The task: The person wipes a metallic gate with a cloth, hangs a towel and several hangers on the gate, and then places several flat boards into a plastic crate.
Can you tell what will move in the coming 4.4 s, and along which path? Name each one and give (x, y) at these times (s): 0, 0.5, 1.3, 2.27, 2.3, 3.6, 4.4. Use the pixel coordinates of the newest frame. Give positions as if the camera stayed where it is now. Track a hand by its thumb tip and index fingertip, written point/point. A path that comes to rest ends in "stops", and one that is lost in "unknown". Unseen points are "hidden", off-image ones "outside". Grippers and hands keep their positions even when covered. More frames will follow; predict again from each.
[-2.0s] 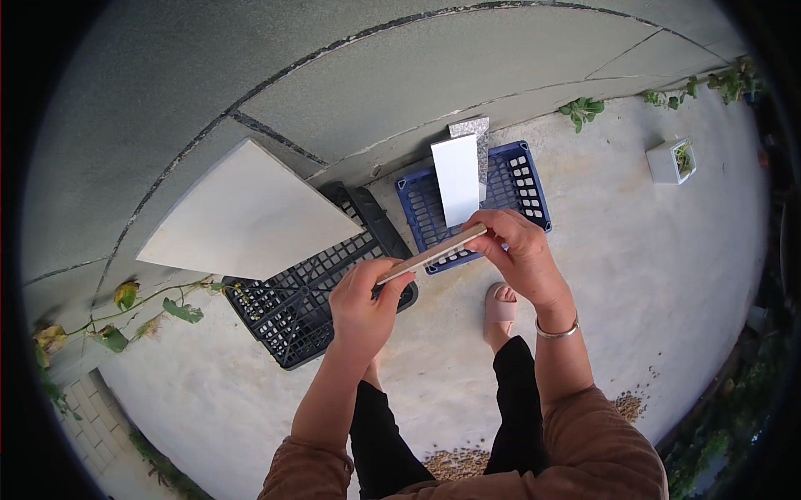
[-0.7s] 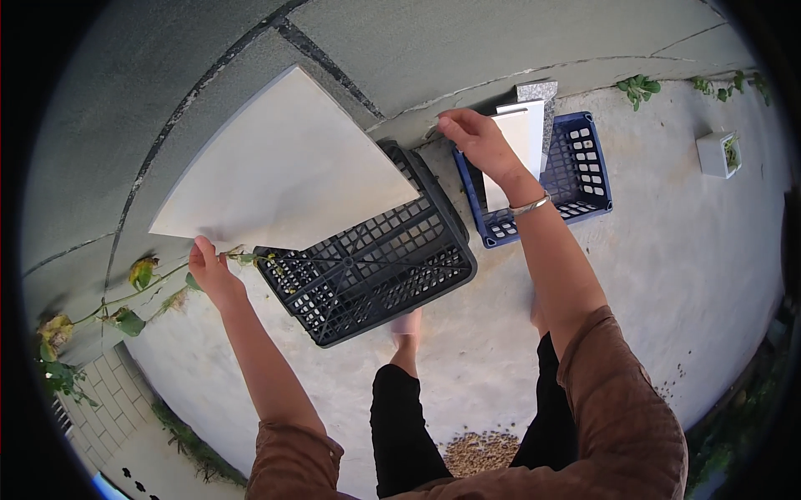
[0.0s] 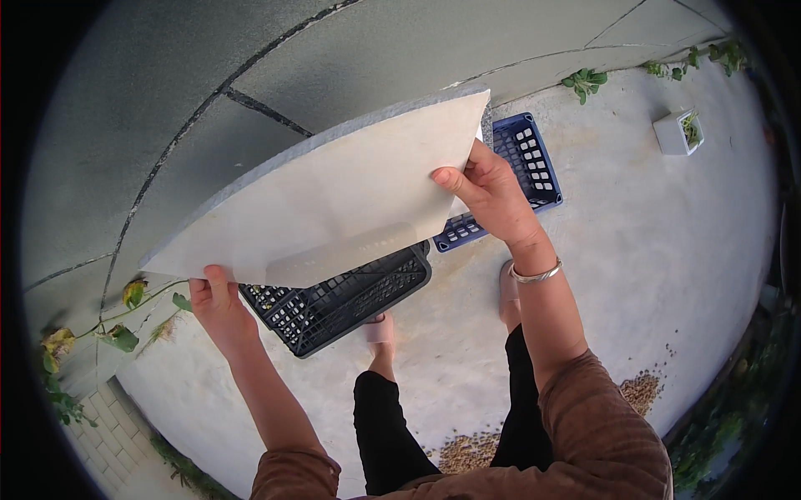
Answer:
large glossy white tile: (340, 200) (491, 152) (484, 164) (459, 160) (459, 160) (459, 160) hidden
black plastic crate: (332, 294) (332, 294) (332, 294) (332, 294) (332, 294) (290, 320) (244, 435)
left hand: (209, 265)/(213, 254) (418, 173)/(408, 164) (437, 179)/(431, 180) (240, 324)/(235, 325) (235, 340)/(230, 341) (337, 409)/(343, 406) outside
right hand: (436, 172)/(433, 155) (569, 131)/(563, 122) (539, 132)/(538, 124) (506, 142)/(511, 134) (486, 161)/(489, 155) (340, 344)/(331, 338) (207, 439)/(212, 435)

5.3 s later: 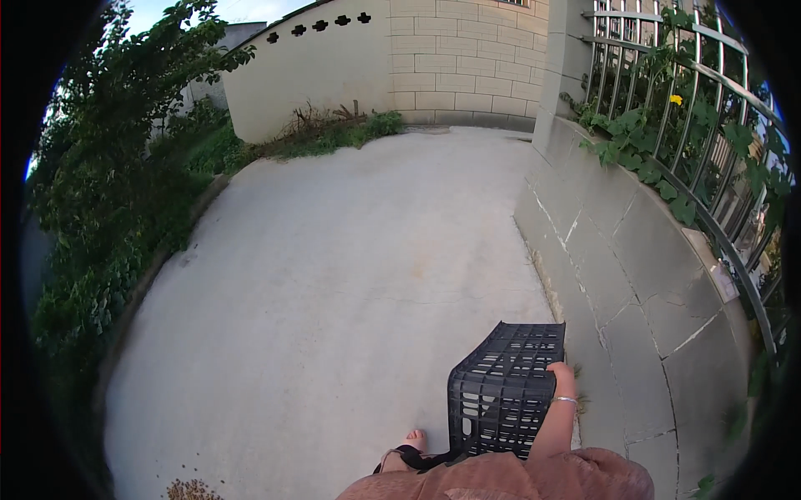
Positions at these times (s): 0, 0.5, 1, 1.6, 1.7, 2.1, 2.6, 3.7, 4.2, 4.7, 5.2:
black plastic crate: (503, 387) (477, 261) (454, 190) (460, 143) (462, 137) (489, 127) (523, 125) (583, 143) (607, 156) (616, 160) (633, 166)
left hand: (271, 495)/(276, 494) (414, 217)/(417, 230) (422, 168)/(425, 173) (439, 124)/(438, 127) (442, 120)/(442, 123) (470, 109)/(470, 112) (508, 109)/(508, 111) (574, 129)/(574, 131) (599, 144)/(599, 145) (611, 148)/(610, 149) (627, 155)/(627, 156)
right hand: (551, 362)/(552, 363) (502, 234)/(503, 239) (470, 173)/(473, 180) (473, 132)/(473, 136) (475, 127)/(475, 131) (496, 117)/(496, 120) (528, 115)/(528, 118) (588, 137)/(588, 140) (611, 152)/(610, 153) (622, 156)/(621, 157) (637, 162)/(636, 164)

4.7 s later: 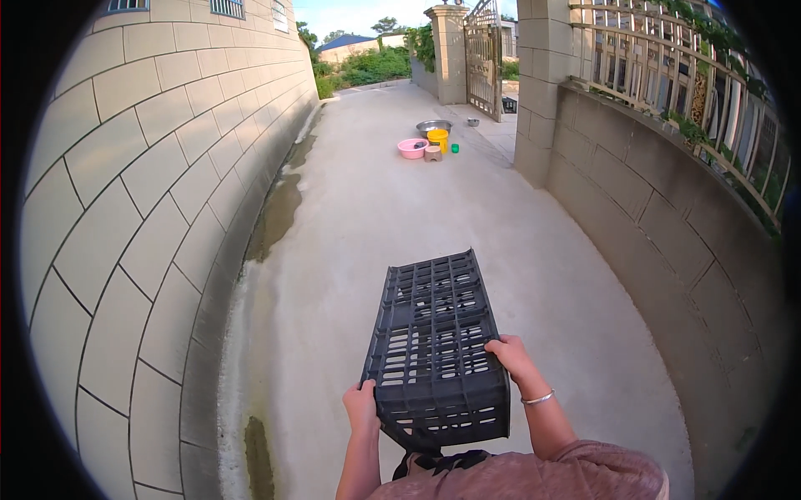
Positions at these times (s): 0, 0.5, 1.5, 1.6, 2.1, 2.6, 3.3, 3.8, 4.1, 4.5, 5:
black plastic crate: (438, 350) (420, 205) (388, 126) (386, 124) (359, 111) (346, 104) (351, 87) (367, 81) (377, 83) (381, 86) (387, 95)
left hand: (372, 381)/(377, 380) (375, 227)/(378, 230) (363, 135)/(364, 137) (361, 131)/(363, 134) (337, 118)/(338, 120) (325, 112)/(326, 113) (334, 92)/(334, 93) (349, 85)/(350, 87) (359, 88)/(360, 89) (364, 91)/(364, 92) (370, 102)/(371, 103)
right hand: (492, 342)/(488, 347) (450, 204)/(451, 211) (401, 124)/(403, 129) (398, 120)/(400, 125) (366, 107)/(369, 112) (348, 99)/(351, 103) (351, 86)/(354, 89) (367, 78)/(369, 82) (377, 82)/(380, 85) (382, 85)/(385, 88) (388, 92)/(391, 95)

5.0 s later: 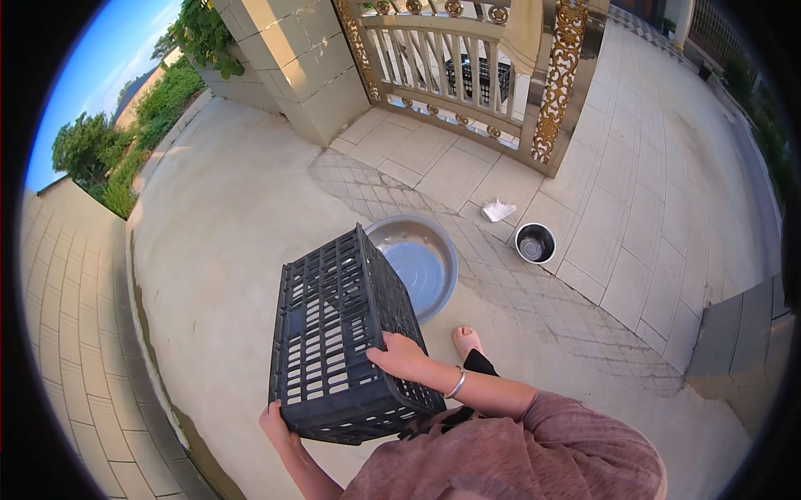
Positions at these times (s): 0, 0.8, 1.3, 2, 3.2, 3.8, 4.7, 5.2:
black plastic crate: (347, 337) (326, 278) (322, 259) (356, 248) (391, 415) (418, 424) (368, 375) (368, 375)
large shallow metal basin: (411, 269) (411, 269) (411, 269) (411, 269) (411, 269) (411, 269) (411, 269) (343, 247)
left hand: (278, 401)/(283, 400) (304, 351)/(308, 349) (288, 335)/(293, 335) (352, 340)/(356, 339) (442, 425)/(441, 432) (468, 458)/(468, 456) (386, 318)/(386, 320) (359, 296)/(360, 297)
right hand: (372, 348)/(384, 346) (364, 272)/(368, 270) (349, 255)/(355, 259) (370, 250)/(378, 251) (402, 442)/(398, 431) (435, 319)/(438, 320) (472, 286)/(475, 282) (455, 270)/(457, 265)

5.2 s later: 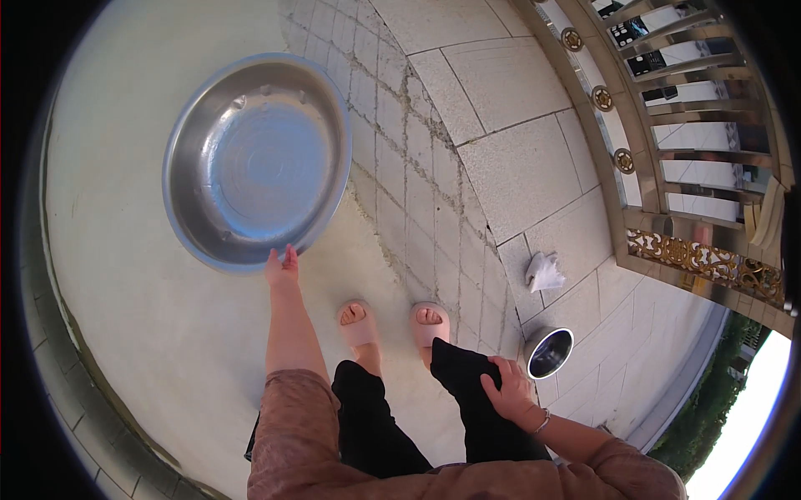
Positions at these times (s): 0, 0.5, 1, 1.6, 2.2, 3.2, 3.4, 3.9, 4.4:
large shallow metal basin: (258, 162) (296, 208) (296, 208) (296, 208) (296, 208) (296, 208) hidden hidden hidden
left hand: (276, 252)/(277, 251) (358, 299)/(359, 299) (345, 349)/(345, 351) (416, 427)/(408, 423) (568, 442)/(561, 436) (694, 329)/(687, 325) (717, 284)/(710, 280) (709, 218)/(701, 217) (712, 147)/(704, 149)
right hand: (485, 380)/(493, 360) (472, 396)/(483, 377) (498, 444)/(488, 443) outside (590, 455)/(584, 453) (683, 370)/(681, 370) (719, 286)/(716, 285) (719, 250)/(717, 250) (717, 127)/(715, 126)

